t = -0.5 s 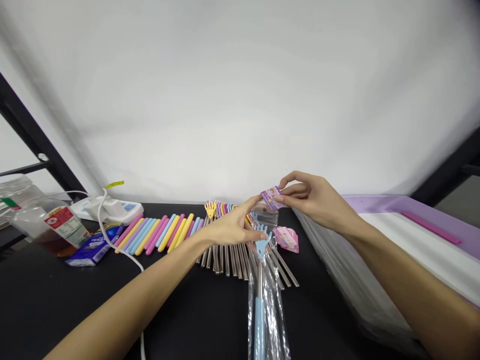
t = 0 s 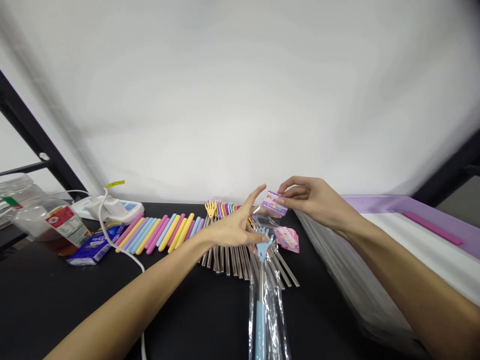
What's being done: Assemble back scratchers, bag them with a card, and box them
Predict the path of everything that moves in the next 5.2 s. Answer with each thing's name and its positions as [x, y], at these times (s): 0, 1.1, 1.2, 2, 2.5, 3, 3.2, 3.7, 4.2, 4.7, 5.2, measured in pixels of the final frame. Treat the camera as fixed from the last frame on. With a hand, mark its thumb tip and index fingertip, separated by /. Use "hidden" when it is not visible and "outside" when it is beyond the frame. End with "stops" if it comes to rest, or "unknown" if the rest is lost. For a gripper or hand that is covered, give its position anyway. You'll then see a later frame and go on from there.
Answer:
blue back scratcher in clear bag: [263, 295] [265, 294] [265, 294] [265, 295] [266, 295] [270, 290] [281, 282] [366, 230] [404, 261] hidden hidden
small pink and purple card: [275, 204] [280, 205] [279, 204] [273, 205] [274, 214] [266, 205] [258, 196] [288, 151] [351, 202] hidden hidden
left hand: [272, 242]/[264, 185] [278, 239]/[273, 207] [278, 238]/[272, 207] [278, 237]/[271, 205] [279, 239]/[275, 206] [276, 229]/[274, 208] [270, 215]/[269, 211] [295, 178]/[288, 178] [362, 229]/[357, 226] [308, 224]/[297, 218] [291, 250]/[296, 228]
right hand: [276, 201]/[279, 197] [275, 209]/[279, 205] [275, 205]/[276, 202] [273, 204]/[277, 202] [274, 209]/[278, 202] [275, 207]/[279, 215] [276, 208]/[293, 216] [331, 202]/[331, 195] [394, 250]/[388, 244] [363, 216]/[355, 217] [314, 211]/[312, 210]

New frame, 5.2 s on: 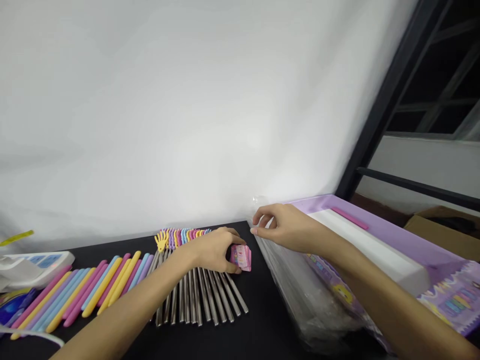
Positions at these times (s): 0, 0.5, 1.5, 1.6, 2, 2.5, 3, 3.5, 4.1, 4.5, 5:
metal rod with yellow claw: [157, 262] [157, 262] [163, 279] [165, 279] [193, 231] [194, 257] [203, 234] [190, 238] [180, 247] [207, 214] [210, 209]
yellow handle grip: [125, 277] [125, 277] [125, 277] [125, 277] [125, 277] [125, 277] [125, 277] [125, 277] [125, 277] [146, 279] [156, 275]
left hand: [242, 273]/[248, 246] [249, 277]/[250, 242] [120, 267]/[123, 267] [129, 262]/[127, 266] [187, 246]/[189, 262] [207, 248]/[211, 257] [195, 264]/[197, 269] [139, 256]/[134, 253] [125, 275]/[138, 259] [146, 281]/[168, 259] [171, 264]/[178, 253]
right hand: [254, 229]/[255, 228] [245, 228]/[246, 222] [157, 272]/[157, 264] [154, 270]/[158, 259] [185, 229]/[191, 225] [218, 228]/[223, 222] [213, 206]/[217, 209] [194, 214]/[194, 218] [187, 225]/[190, 224] [216, 198]/[218, 199] [216, 191]/[225, 190]

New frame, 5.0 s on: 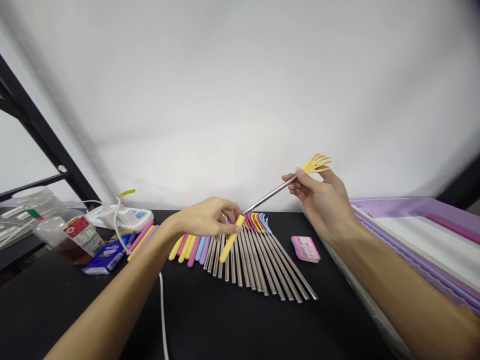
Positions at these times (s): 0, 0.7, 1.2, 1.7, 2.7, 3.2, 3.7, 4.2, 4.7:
metal rod with yellow claw: [279, 189] [284, 182] [282, 185] [278, 203] [280, 212] [282, 207] [288, 208] [293, 212] [267, 211]
yellow handle grip: [231, 238] [232, 209] [234, 213] [232, 205] [244, 211] [251, 209] [258, 215] [256, 225] [231, 216]
left hand: [246, 231]/[244, 225] [246, 206]/[247, 210] [255, 208]/[252, 219] [243, 207]/[238, 216] [256, 211]/[252, 213] [258, 212]/[253, 212] [269, 215]/[261, 223] [283, 222]/[278, 238] [254, 219]/[253, 222]
right hand: [293, 170]/[302, 170] [301, 164]/[313, 166] [294, 172]/[297, 174] [287, 182]/[305, 204] [284, 196]/[313, 219] [282, 193]/[297, 209] [279, 191]/[285, 208] [277, 197]/[285, 219] [272, 209]/[277, 214]

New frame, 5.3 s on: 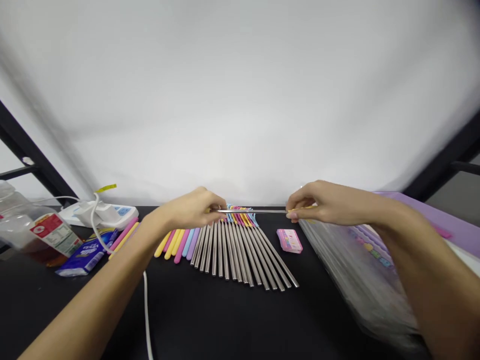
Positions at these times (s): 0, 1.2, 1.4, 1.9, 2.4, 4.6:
metal rod with yellow claw: [263, 211] [257, 193] [257, 194] [263, 185] [268, 187] [277, 196]
yellow handle grip: hidden [138, 197] [135, 195] [138, 190] [153, 191] hidden
left hand: [230, 216]/[223, 223] [196, 196]/[194, 202] [191, 194]/[193, 196] [185, 186]/[179, 193] [173, 194]/[167, 196] [129, 194]/[138, 193]
right hand: [285, 216]/[289, 223] [305, 201]/[334, 205] [307, 201]/[337, 207] [326, 165]/[344, 187] [347, 173]/[355, 182] [389, 174]/[425, 203]

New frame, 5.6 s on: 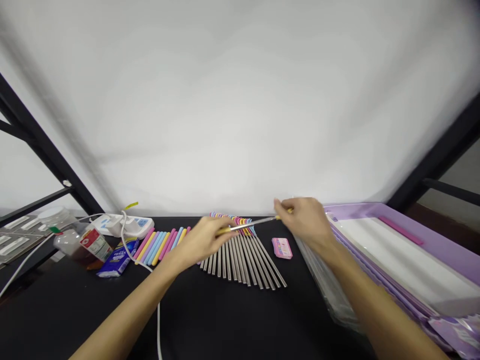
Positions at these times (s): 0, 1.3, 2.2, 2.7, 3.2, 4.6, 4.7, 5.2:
metal rod with yellow claw: [259, 222] [265, 215] [257, 220] [292, 238] [289, 238] [233, 198] [234, 197] [252, 201]
yellow handle grip: [221, 231] [212, 219] [230, 228] hidden hidden [244, 244] [244, 242] [278, 213]
clear plastic sleeve bag: hidden hidden hidden hidden [321, 254] [256, 227] [254, 227] [235, 213]
left hand: [236, 232]/[235, 231] [215, 220]/[217, 216] [246, 227]/[254, 223] [278, 239]/[282, 240] [275, 240]/[279, 242] [242, 210]/[245, 211] [241, 210]/[246, 211] [231, 205]/[229, 201]
right hand: [277, 202]/[287, 222] [268, 204]/[277, 223] [272, 199]/[269, 202] [340, 242]/[334, 237] [320, 247]/[325, 239] [246, 230]/[244, 232] [244, 233]/[246, 236] [271, 214]/[271, 220]

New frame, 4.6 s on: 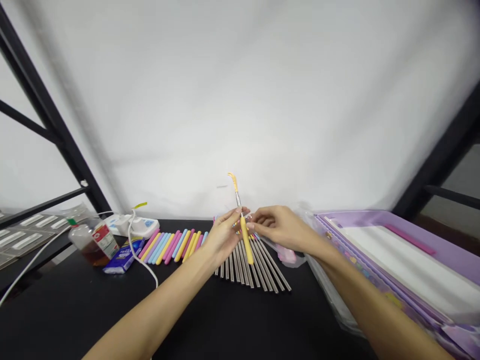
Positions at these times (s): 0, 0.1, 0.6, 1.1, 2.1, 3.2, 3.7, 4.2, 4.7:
metal rod with yellow claw: [237, 196] [237, 195] [255, 201] [272, 224] [258, 231] [264, 226] [257, 229] [256, 227] [240, 223]
yellow handle grip: [247, 240] [247, 238] [280, 212] [300, 230] [282, 246] [289, 238] [282, 241] [281, 240] [272, 238]
clear plastic sleeve bag: [259, 224] [256, 224] [238, 212] [218, 199] [224, 207] [219, 211] [224, 213] stops
left hand: [245, 207]/[248, 210] [245, 207]/[249, 209] [235, 203]/[233, 201] [237, 215]/[234, 208] [242, 216]/[235, 210] [239, 215]/[236, 208] [245, 222]/[239, 209] [252, 229]/[250, 214] [234, 210]/[228, 203]
right hand: [249, 227]/[247, 230] [247, 229]/[249, 234] [274, 212]/[273, 220] [294, 230]/[293, 234] [276, 244]/[279, 244] [286, 237]/[283, 237] [280, 240]/[279, 242] [276, 239]/[281, 244] [281, 240]/[282, 253]

